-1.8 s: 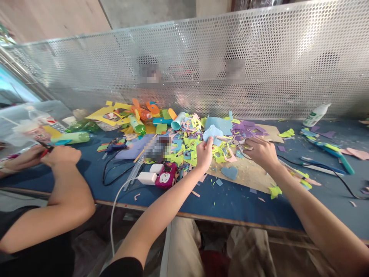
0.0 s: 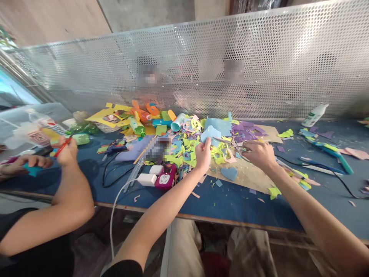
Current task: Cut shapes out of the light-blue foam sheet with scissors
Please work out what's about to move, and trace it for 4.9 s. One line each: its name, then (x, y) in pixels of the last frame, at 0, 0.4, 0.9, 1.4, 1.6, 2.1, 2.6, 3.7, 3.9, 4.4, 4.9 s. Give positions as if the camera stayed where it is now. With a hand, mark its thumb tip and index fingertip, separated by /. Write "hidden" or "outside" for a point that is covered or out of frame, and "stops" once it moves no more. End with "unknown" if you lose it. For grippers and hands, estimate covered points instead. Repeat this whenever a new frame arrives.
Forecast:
small light-blue foam piece: (210, 135) (212, 136) (229, 147) (228, 152) (227, 147) (221, 145) (208, 140) (210, 141) (214, 144) stops
silver scissors with white handles: (236, 145) (243, 141) (251, 137) (245, 138) (246, 139) (238, 144) (231, 156) stops
left hand: (209, 138)/(209, 148) (212, 139)/(213, 143) (223, 149)/(231, 146) (235, 157)/(232, 160) (230, 150)/(228, 153) (226, 148)/(225, 153) (214, 141)/(216, 146) (217, 143)/(216, 153) (219, 146)/(217, 154) (220, 146)/(218, 153) (223, 148)/(219, 155)
right hand: (244, 151)/(245, 151) (240, 146)/(243, 150) (236, 146)/(240, 147) (234, 148)/(236, 147) (235, 146)/(237, 149) (229, 151)/(233, 158) (225, 161)/(228, 162) (230, 163)/(230, 165) (231, 163)/(229, 164) stops

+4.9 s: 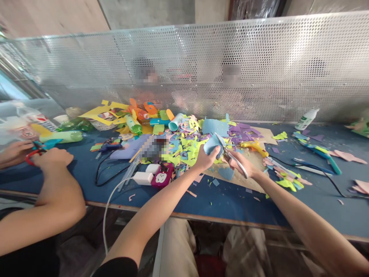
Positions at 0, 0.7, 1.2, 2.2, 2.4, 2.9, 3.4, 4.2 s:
right hand: (231, 163)/(229, 164) (229, 163)/(227, 165) (230, 162)/(228, 165) (231, 161)/(228, 164) (230, 160)/(227, 163) (223, 155)/(233, 164) (227, 158)/(230, 161) (227, 160)/(227, 163)

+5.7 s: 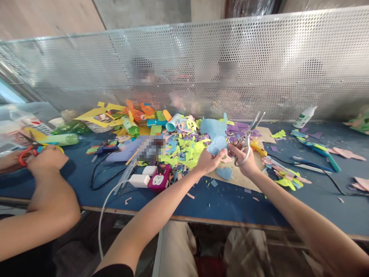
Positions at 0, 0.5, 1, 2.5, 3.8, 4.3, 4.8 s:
small light-blue foam piece: (217, 145) (203, 144) (208, 147) (208, 147) (208, 146) (201, 144) (205, 146)
silver scissors with white handles: (248, 138) (225, 156) stops
left hand: (225, 151)/(222, 157) (211, 141)/(213, 147) (215, 144)/(218, 147) (216, 145)/(218, 149) (217, 144)/(219, 146) (210, 140)/(212, 143) (214, 143)/(214, 152)
right hand: (229, 145)/(233, 148) (220, 158)/(222, 160) (220, 162)/(223, 164) (223, 160)/(222, 166) (222, 160)/(223, 167) (221, 157)/(226, 160) (221, 161)/(225, 163)

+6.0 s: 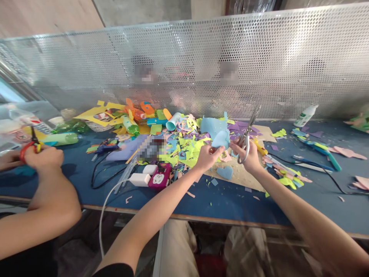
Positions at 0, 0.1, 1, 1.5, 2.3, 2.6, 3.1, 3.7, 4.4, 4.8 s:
small light-blue foam piece: (221, 140) (220, 141) (207, 138) (207, 139) (208, 137) (208, 137) (206, 135) (208, 137) (213, 139) (212, 137)
silver scissors with white handles: (247, 135) (248, 135) (224, 154) (224, 153) (225, 152) (226, 152) (224, 154) (225, 152) (229, 155) (229, 154)
left hand: (225, 149)/(215, 158) (225, 149)/(218, 158) (215, 141)/(212, 151) (215, 143)/(213, 152) (215, 142)/(209, 153) (215, 142)/(209, 152) (211, 139)/(206, 151) (214, 141)/(207, 152) (216, 144)/(209, 152) (213, 141)/(210, 149)
right hand: (231, 144)/(235, 145) (231, 145)/(235, 145) (218, 159)/(224, 162) unknown

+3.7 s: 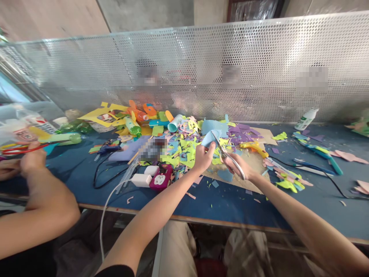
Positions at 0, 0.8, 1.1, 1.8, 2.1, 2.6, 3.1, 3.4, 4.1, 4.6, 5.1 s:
small light-blue foam piece: (210, 138) (215, 141) (214, 139) (217, 146) (217, 146) (218, 148) (218, 148) (218, 148) (216, 149) (214, 147) (206, 141)
left hand: (215, 143)/(208, 154) (217, 146)/(210, 154) (214, 142)/(211, 150) (217, 144)/(216, 148) (216, 144)/(216, 147) (218, 145)/(216, 151) (217, 143)/(215, 147) (218, 143)/(216, 147) (218, 142)/(218, 143) (217, 142)/(217, 144) (214, 139)/(216, 146)

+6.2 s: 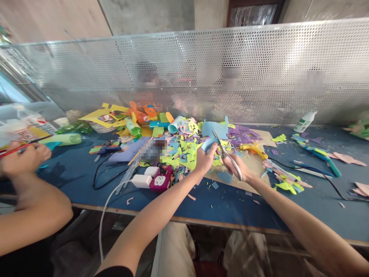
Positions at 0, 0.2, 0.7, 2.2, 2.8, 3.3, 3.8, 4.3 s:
small light-blue foam piece: (209, 145) (207, 143) (210, 145) (212, 143) (212, 145) (220, 153) (222, 147) (215, 148)
silver scissors with white handles: (226, 155) (227, 153) (227, 155) (228, 155) (231, 149) (236, 144) (246, 138) (234, 147)
left hand: (216, 144)/(217, 154) (214, 142)/(215, 153) (217, 145)/(216, 157) (218, 146)/(216, 152) (219, 146)/(218, 151) (227, 155)/(222, 161) (225, 150)/(223, 154) (221, 146)/(221, 148)
right hand: (223, 159)/(228, 166) (224, 158)/(230, 164) (223, 162)/(226, 164) (226, 162)/(227, 164) (225, 154)/(234, 162) (229, 152)/(231, 150) (234, 147)/(237, 146) (226, 153)/(229, 154)

